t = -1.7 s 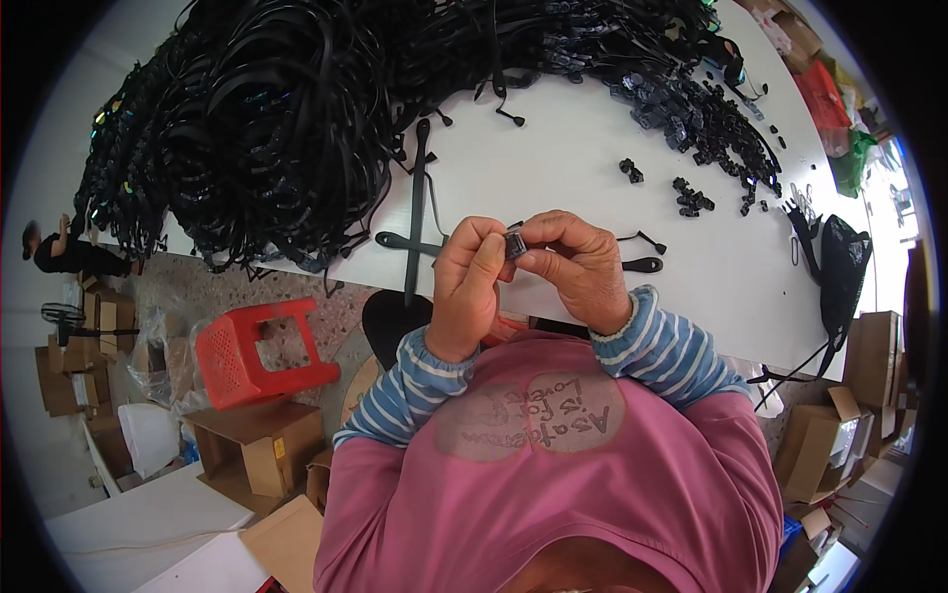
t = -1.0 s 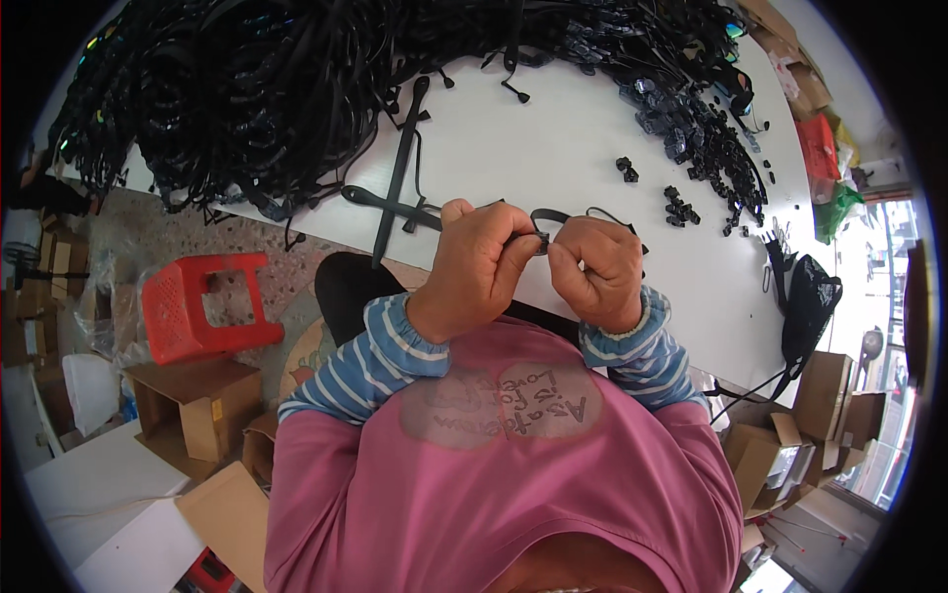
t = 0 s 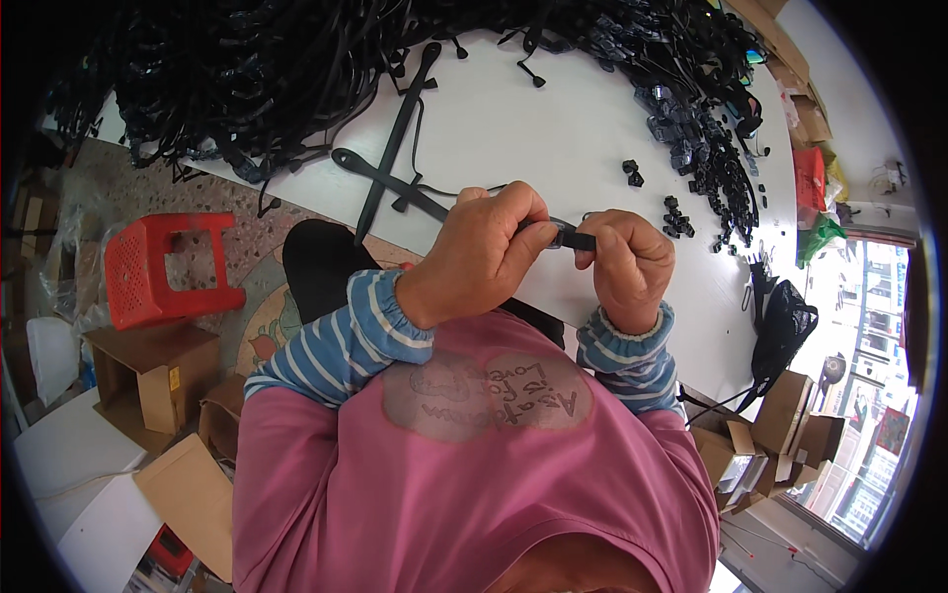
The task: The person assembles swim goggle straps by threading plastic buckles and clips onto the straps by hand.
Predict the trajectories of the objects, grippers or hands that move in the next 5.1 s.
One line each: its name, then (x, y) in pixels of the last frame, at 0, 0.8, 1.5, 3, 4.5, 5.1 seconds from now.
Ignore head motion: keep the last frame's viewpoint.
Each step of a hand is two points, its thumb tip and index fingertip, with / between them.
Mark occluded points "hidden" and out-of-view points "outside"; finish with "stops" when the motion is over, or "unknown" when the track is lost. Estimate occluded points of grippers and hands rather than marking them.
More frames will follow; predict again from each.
black goggle strap assembly with buckle: (558, 234) (555, 228) (569, 236) (637, 227) (611, 226) (595, 245)
left hand: (549, 230)/(535, 229) (550, 219)/(537, 227) (562, 232)/(549, 233) (624, 246)/(618, 254) (599, 227)/(593, 241) (584, 255)/(570, 255)
right hand: (601, 231)/(597, 254) (609, 227)/(599, 250) (614, 225)/(607, 246) (679, 261)/(686, 242) (629, 241)/(646, 205) (608, 259)/(642, 213)

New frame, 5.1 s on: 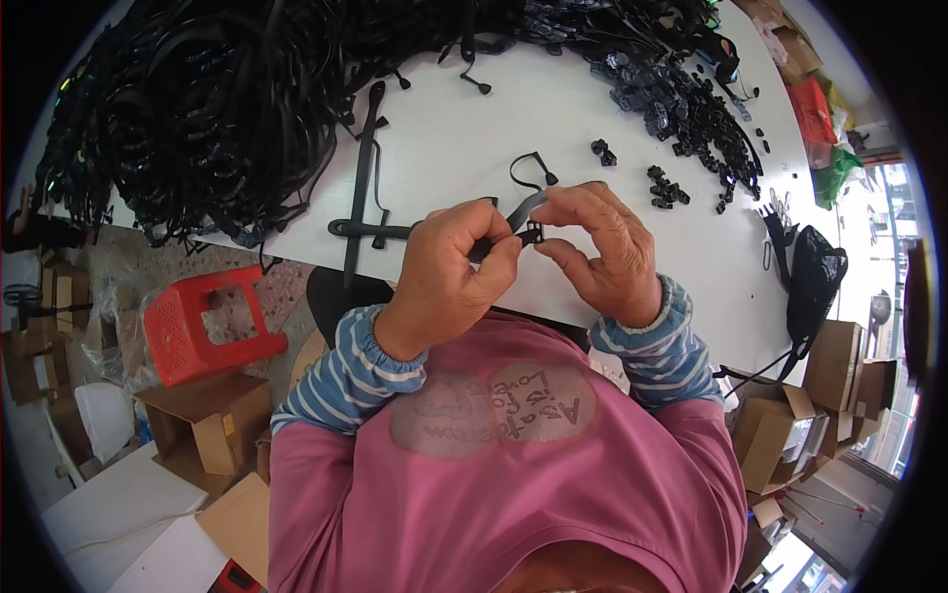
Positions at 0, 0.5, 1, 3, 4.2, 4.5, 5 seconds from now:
left hand: (511, 251)/(495, 254) (523, 251)/(509, 253) (523, 236)/(526, 218) (532, 237)/(519, 224) (531, 230)/(528, 220) (542, 237)/(532, 215) (542, 247)/(541, 216)
right hand: (544, 247)/(552, 190) (540, 260)/(534, 216) (548, 236)/(560, 178) (557, 212)/(542, 219) (550, 228)/(553, 217) (559, 221)/(565, 224) (560, 230)/(563, 239)

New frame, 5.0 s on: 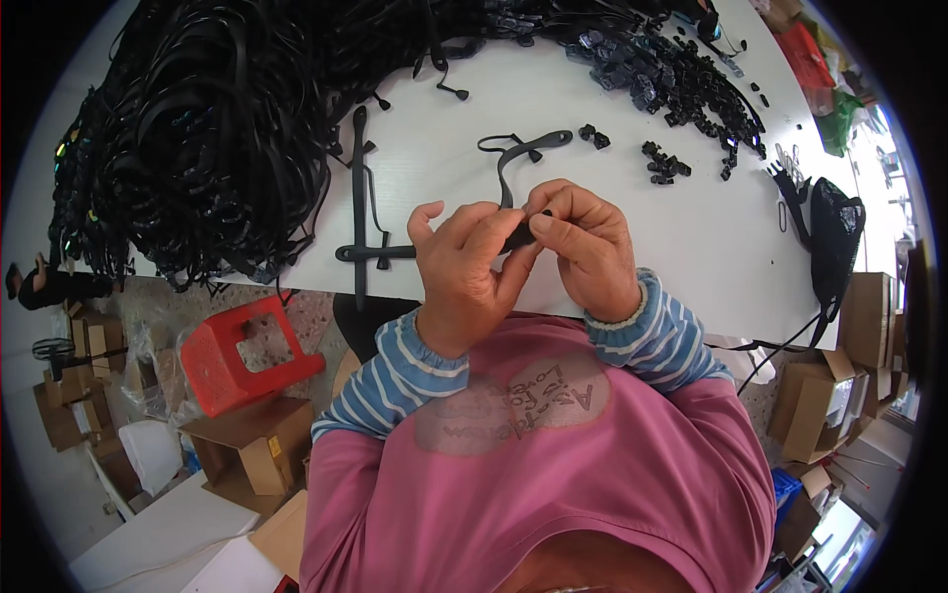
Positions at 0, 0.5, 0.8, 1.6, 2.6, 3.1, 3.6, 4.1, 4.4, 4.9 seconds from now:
black goggle strap assembly with buckle: (517, 236) (501, 232) (483, 268) (496, 267) (473, 274) (486, 259) (489, 257) (487, 258) (483, 250) (481, 249)
left hand: (527, 245)/(517, 216) (514, 241)/(505, 203) (466, 234)/(478, 243) (486, 251)/(484, 245) (464, 259)/(468, 253) (471, 261)/(481, 257) (479, 263)/(489, 263) (475, 263)/(488, 262) (479, 265)/(490, 252) (476, 268)/(466, 227)
right hand: (538, 227)/(543, 236) (519, 237)/(524, 224) (514, 266)/(522, 251) (515, 258)/(522, 246) (490, 262)/(499, 262) (491, 260)/(514, 257) (493, 257)/(515, 259) (495, 256)/(509, 261) (495, 245)/(505, 254) (517, 246)/(517, 222)

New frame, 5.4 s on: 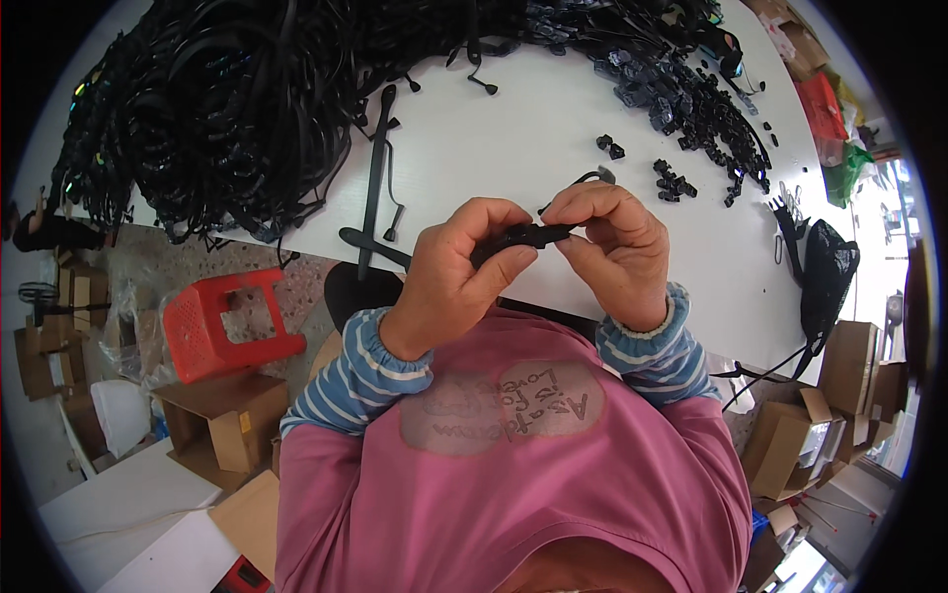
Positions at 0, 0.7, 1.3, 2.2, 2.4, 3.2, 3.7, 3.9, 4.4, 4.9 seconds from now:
black goggle strap assembly with buckle: (523, 236) (587, 228) (570, 190) (552, 192) (555, 198) (548, 230) (615, 12) outside hidden hidden
left hand: (525, 251)/(521, 223) (543, 253)/(542, 235) (534, 244)/(535, 215) (549, 243)/(540, 209) (550, 247)/(543, 215) (538, 244)/(537, 156) (454, 65)/(476, 60) outside (510, 76)/(518, 44) (441, 231)/(434, 200)
right hand: (562, 243)/(565, 222) (588, 251)/(596, 255) (577, 238)/(574, 213) (563, 230)/(576, 213) (565, 226)/(576, 209) (570, 236)/(571, 205) (708, 84)/(695, 61) outside (803, 192)/(795, 69) outside/(745, 592)

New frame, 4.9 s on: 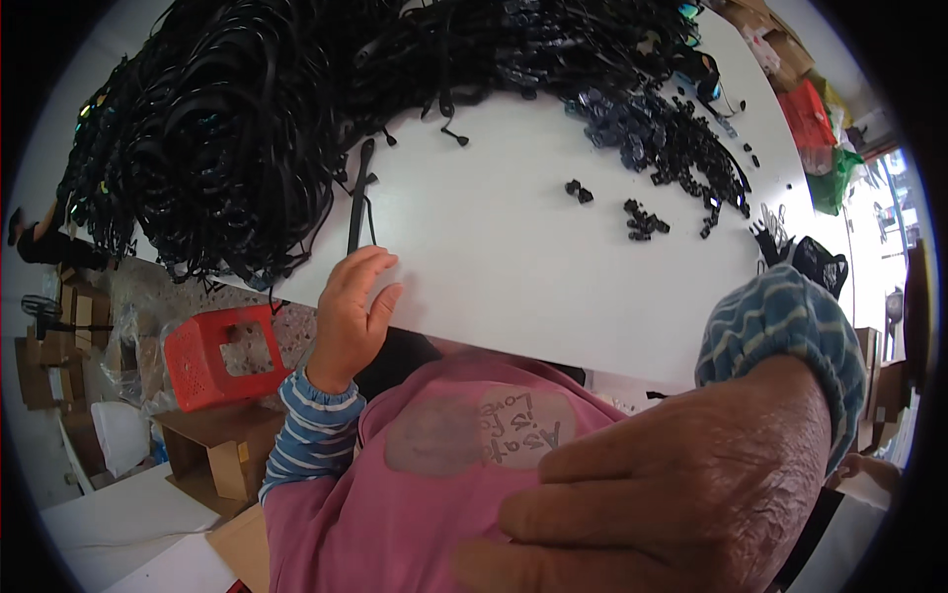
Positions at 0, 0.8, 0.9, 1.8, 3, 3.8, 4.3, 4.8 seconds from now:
black strap with earplug: (355, 219) (367, 246) (368, 249) (540, 297) (551, 269) (760, 278) (755, 293) (755, 293)
translucent gray-blue buckle: hidden hidden hidden (738, 147) (738, 147) (738, 147) (738, 147) (718, 136)
left hand: (397, 290)/(390, 261) (367, 285)/(362, 260) (367, 287)/(367, 262) (537, 370)/(544, 352) (549, 170)/(539, 133) (547, 163)/(536, 121) (548, 159)/(536, 118) (544, 154)/(536, 116)
right hand: outside outside outside (529, 272)/(523, 223) (540, 278)/(523, 249) (756, 276)/(755, 269) (756, 202)/(760, 193) (714, 141)/(715, 133)

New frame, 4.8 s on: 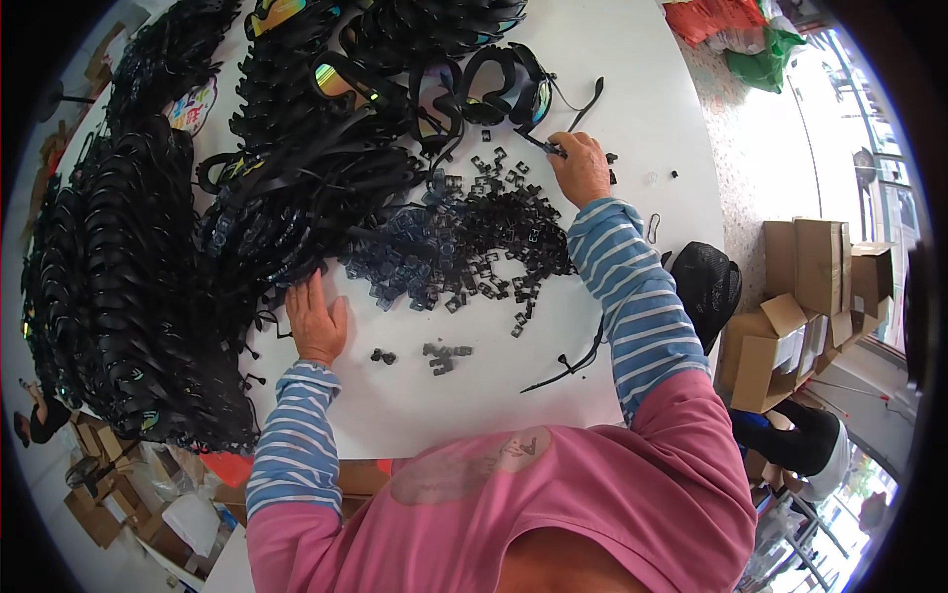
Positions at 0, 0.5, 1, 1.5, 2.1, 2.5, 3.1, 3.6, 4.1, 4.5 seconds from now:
black strap with earplug: (575, 123) (601, 141) (655, 164) (645, 230) (315, 424) (319, 425) (339, 440) (334, 448) (327, 433) (329, 450)
translucent gray-blue buckle: (554, 150) (618, 167) (674, 201) (660, 290) (345, 458) (363, 448) (369, 434) (345, 453) (341, 439) (349, 459)
left hand: (339, 300)/(315, 269) (337, 300)/(315, 270) (340, 301)/(318, 271) (341, 304)/(319, 274) (311, 407)/(314, 365) (304, 428)/(314, 418) (323, 440)/(322, 432) (335, 444)/(331, 428) (334, 434)/(332, 425) (338, 439)/(341, 437)
right hand: (550, 159)/(553, 141) (618, 170)/(612, 148) (700, 182)/(684, 179) (716, 262)/(685, 246) (369, 420)/(326, 426) (364, 426)/(345, 421) (370, 427)/(368, 416) (347, 449)/(335, 432) (342, 433)/(335, 424) (354, 455)/(349, 444)

